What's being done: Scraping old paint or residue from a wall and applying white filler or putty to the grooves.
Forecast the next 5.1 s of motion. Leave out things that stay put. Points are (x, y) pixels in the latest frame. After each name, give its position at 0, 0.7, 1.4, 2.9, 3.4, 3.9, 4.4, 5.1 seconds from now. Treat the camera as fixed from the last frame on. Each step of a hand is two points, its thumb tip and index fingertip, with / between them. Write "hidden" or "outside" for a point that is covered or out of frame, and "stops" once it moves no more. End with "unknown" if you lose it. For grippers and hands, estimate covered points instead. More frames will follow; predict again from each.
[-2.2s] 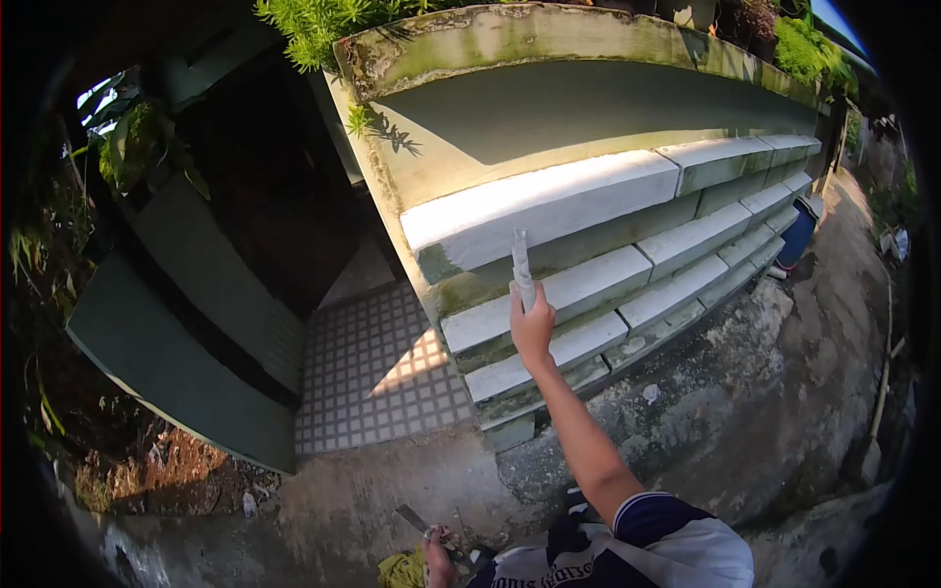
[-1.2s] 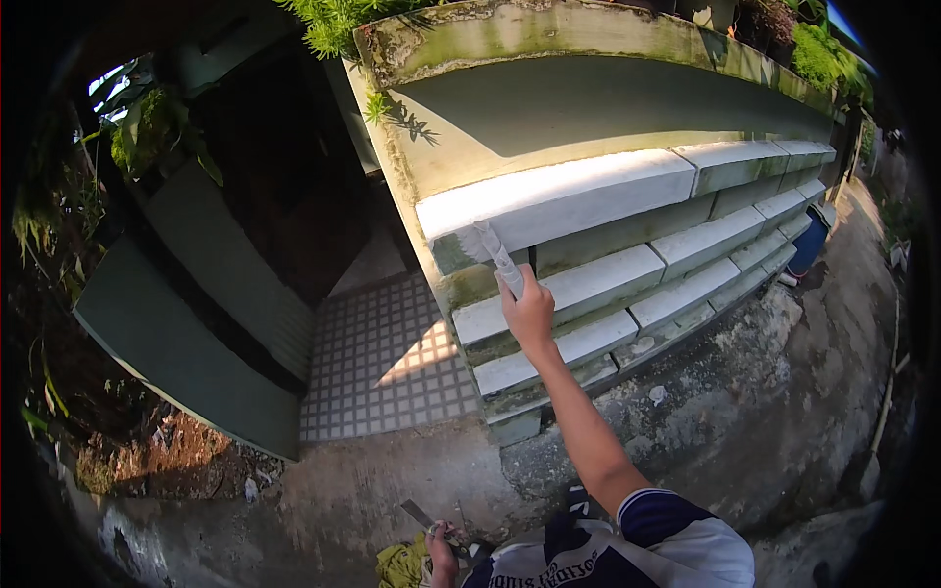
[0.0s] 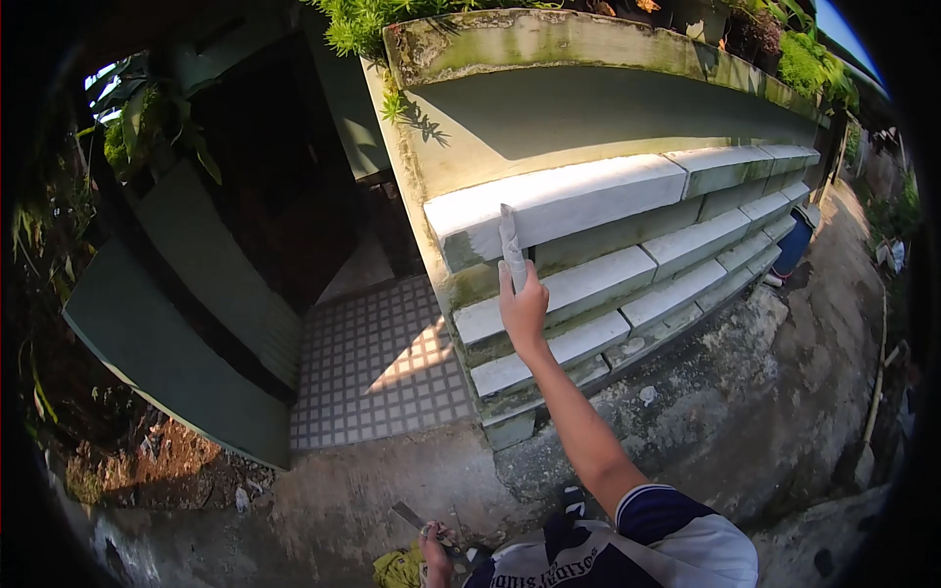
white paint-covered scraper with wrapped handle: (512, 247) (622, 232) (659, 218) (605, 239) (547, 257) (528, 259) (502, 266) (514, 261)
putty knife with dark gray and yellow handle: (426, 529) (423, 532) (451, 514) (447, 523) (418, 510) (397, 515) (392, 522) (386, 523)
left hand: (433, 525)/(434, 525) (428, 526)/(435, 526) (460, 508)/(465, 508) (452, 515)/(459, 518) (423, 503)/(430, 505) (402, 510)/(410, 513) (394, 517)/(402, 519) (390, 517)/(397, 525)
right hand: (490, 275)/(503, 272) (602, 243)/(603, 245) (646, 231)/(651, 235) (587, 266)/(602, 247) (558, 289)/(559, 252) (540, 288)/(547, 247) (512, 301)/(506, 261) (517, 306)/(510, 260)

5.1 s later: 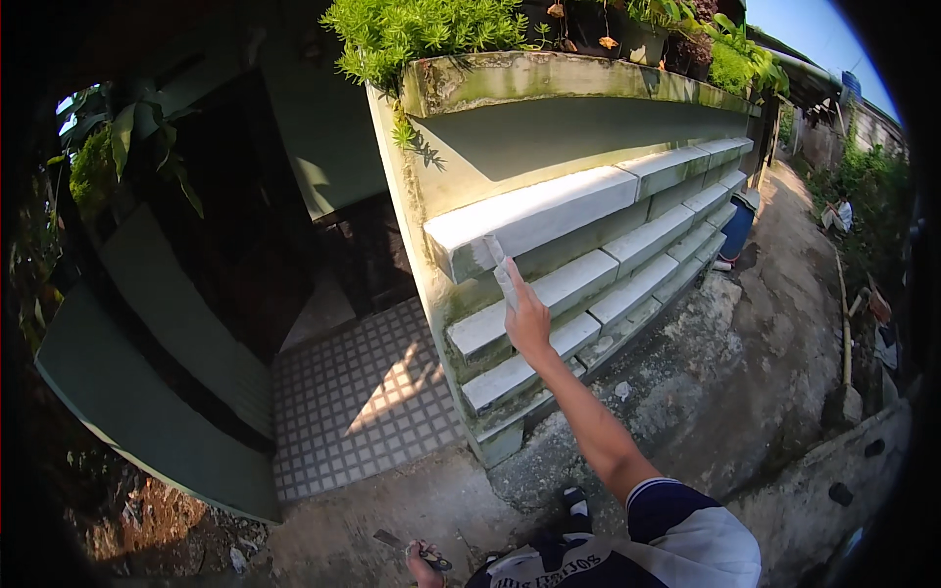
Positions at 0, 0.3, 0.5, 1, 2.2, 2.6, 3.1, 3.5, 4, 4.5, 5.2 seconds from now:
white paint-covered scraper with wrapped handle: (503, 272) (499, 298) (513, 293) (510, 273) (504, 273) (506, 283) (507, 296) (504, 298) (477, 300) (512, 271) (494, 269)
right hand: (509, 312)/(501, 271) (513, 325)/(511, 286) (518, 323)/(521, 284) (512, 313)/(506, 271) (511, 305)/(511, 261) (512, 315)/(511, 273) (510, 322)/(514, 285) (508, 326)/(510, 285) (499, 324)/(506, 283) (504, 305)/(513, 262) (502, 305)/(506, 260)

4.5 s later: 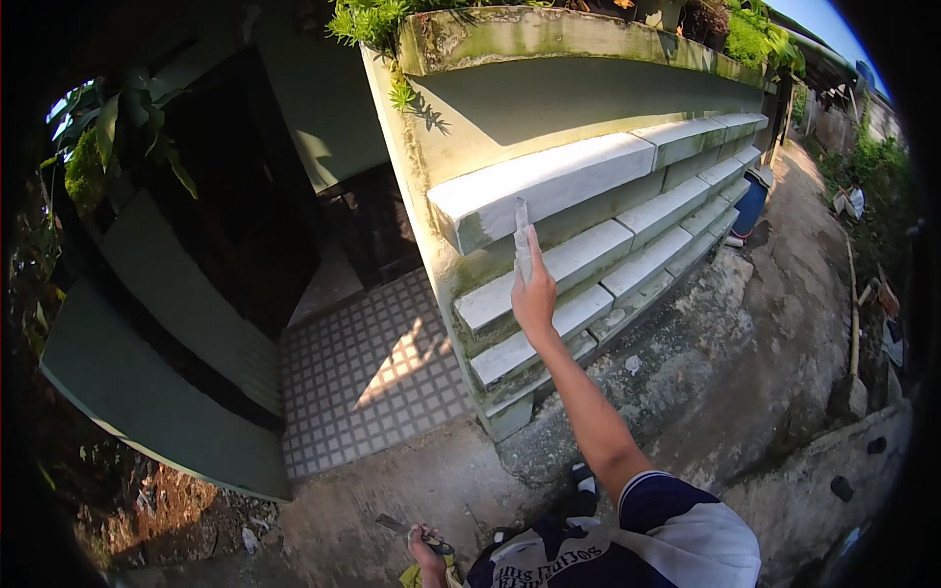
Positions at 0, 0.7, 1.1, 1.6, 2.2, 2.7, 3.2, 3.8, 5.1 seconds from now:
white paint-covered scraper with wrapped handle: (522, 241) (503, 239) (491, 253) (510, 249) (542, 230) (521, 239) (609, 192) (462, 249) (643, 180)
putty knife with dark gray and yellow handle: (415, 535) (416, 538) (428, 540) (463, 515) (467, 535) (467, 537) (478, 519) (467, 531) (495, 519)
left hand: (415, 528)/(420, 528) (415, 531)/(419, 530) (427, 532)/(430, 531) (462, 508)/(464, 508) (466, 528)/(469, 527) (464, 528)/(475, 530) (477, 510)/(486, 513) (462, 521)/(471, 523) (489, 509)/(492, 510)
right hand: (513, 277)/(523, 231) (512, 277)/(516, 229) (509, 285)/(508, 237) (531, 275)/(520, 237) (544, 266)/(545, 222) (546, 268)/(534, 226) (599, 213)/(618, 184) (489, 286)/(478, 237) (638, 195)/(650, 167)

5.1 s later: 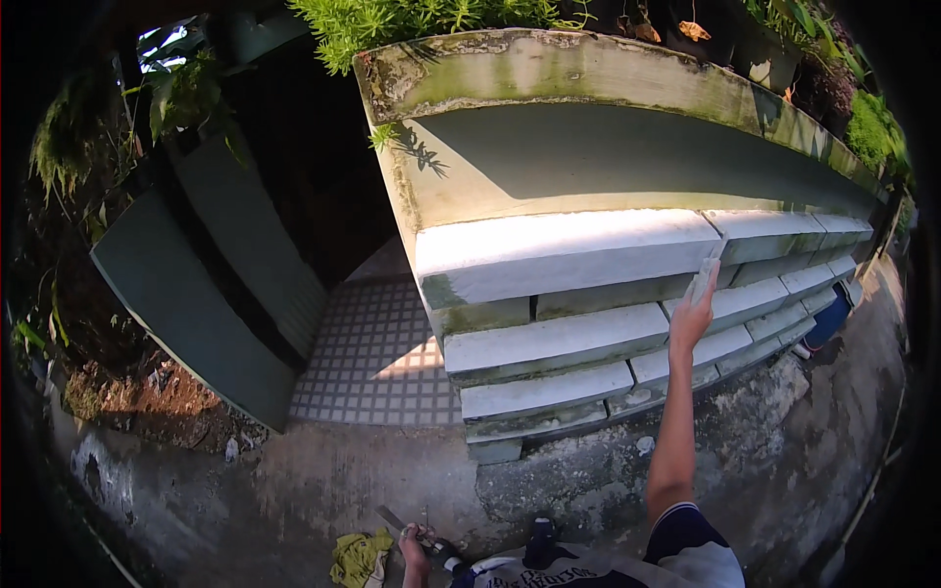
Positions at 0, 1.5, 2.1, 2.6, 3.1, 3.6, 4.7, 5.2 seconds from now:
white paint-covered scraper with wrapped handle: (703, 275) (509, 318) (508, 311) (471, 311) (481, 327) (509, 324) (513, 306) (490, 319)
putty knife with dark gray and yellow handle: (415, 535) (377, 534) (380, 533) (377, 536) (377, 538) (380, 536) (384, 530) (385, 538)
left hand: (414, 525)/(416, 527) (377, 528)/(382, 529) (383, 528)/(386, 528) (379, 528)/(386, 531) (380, 531)/(387, 534) (380, 528)/(388, 531) (386, 526)/(390, 527) (387, 534)/(391, 535)
right hand: (692, 291)/(716, 263) (500, 349)/(513, 310) (500, 348)/(511, 305) (484, 351)/(487, 305) (493, 359)/(504, 318) (505, 356)/(521, 318) (499, 341)/(513, 308) (493, 352)/(505, 321)

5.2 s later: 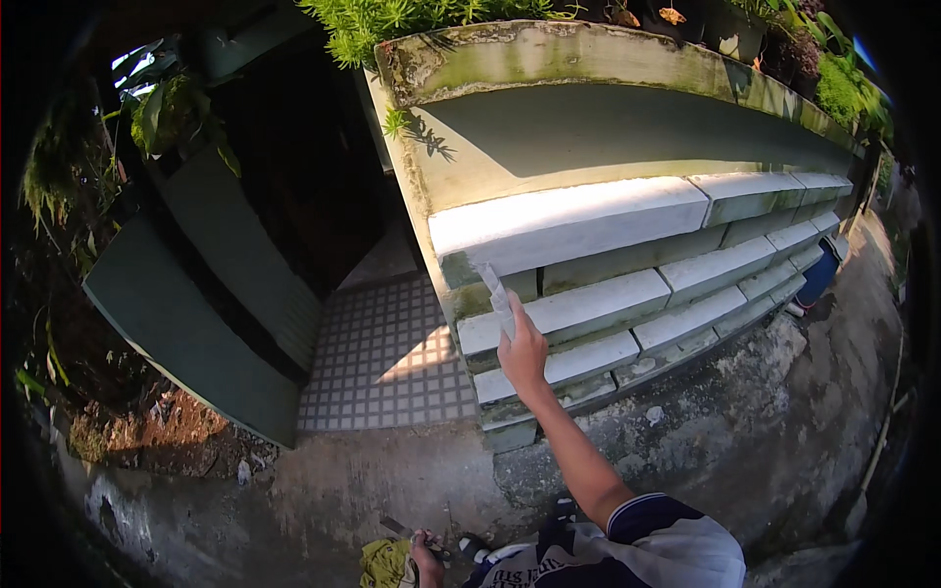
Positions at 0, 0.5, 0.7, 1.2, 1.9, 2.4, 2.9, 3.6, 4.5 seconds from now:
white paint-covered scraper with wrapped handle: (498, 298) (519, 302) (536, 298) (495, 312) (483, 306) (520, 285) (491, 289) (596, 186) (596, 186)
putty knife with dark gray and yellow handle: (416, 537) (411, 537) (415, 537) (416, 537) (409, 537) (409, 542) (420, 533) (458, 488) (638, 371)
left hand: (418, 532)/(422, 533) (412, 532)/(415, 532) (415, 531)/(420, 530) (417, 530)/(419, 531) (409, 529)/(413, 530) (410, 534)/(414, 534) (422, 526)/(425, 527) (457, 481)/(466, 481) (532, 286)/(490, 257)
right hand: (506, 330)/(514, 298) (514, 334)/(528, 301) (523, 330)/(536, 295) (512, 333)/(523, 303) (501, 335)/(508, 299) (512, 320)/(524, 285) (516, 327)/(520, 289) (647, 206)/(649, 183) (644, 397)/(639, 392)

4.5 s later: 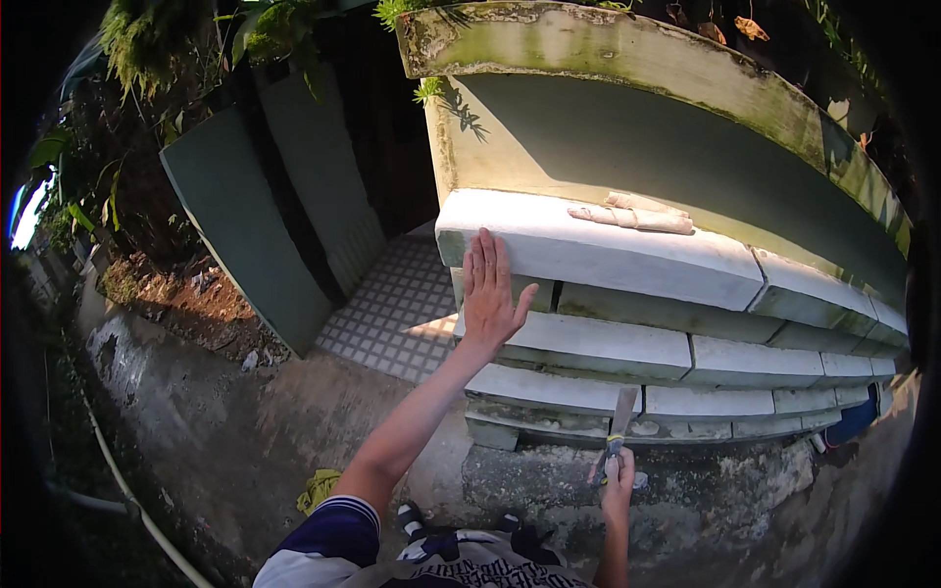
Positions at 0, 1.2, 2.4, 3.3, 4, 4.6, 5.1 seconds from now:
putty knife with dark gray and yellow handle: (617, 432) (591, 330) (545, 271) (561, 302) (559, 296) (568, 308) (560, 301)
left hand: (536, 297)/(497, 250) (457, 218)/(482, 218) stops
right hand: (609, 461)/(607, 454) (604, 322)/(610, 312) (577, 252)/(593, 266) (586, 278)/(591, 288) (576, 280)/(589, 284) (593, 299)/(599, 299) (588, 302)/(573, 273)

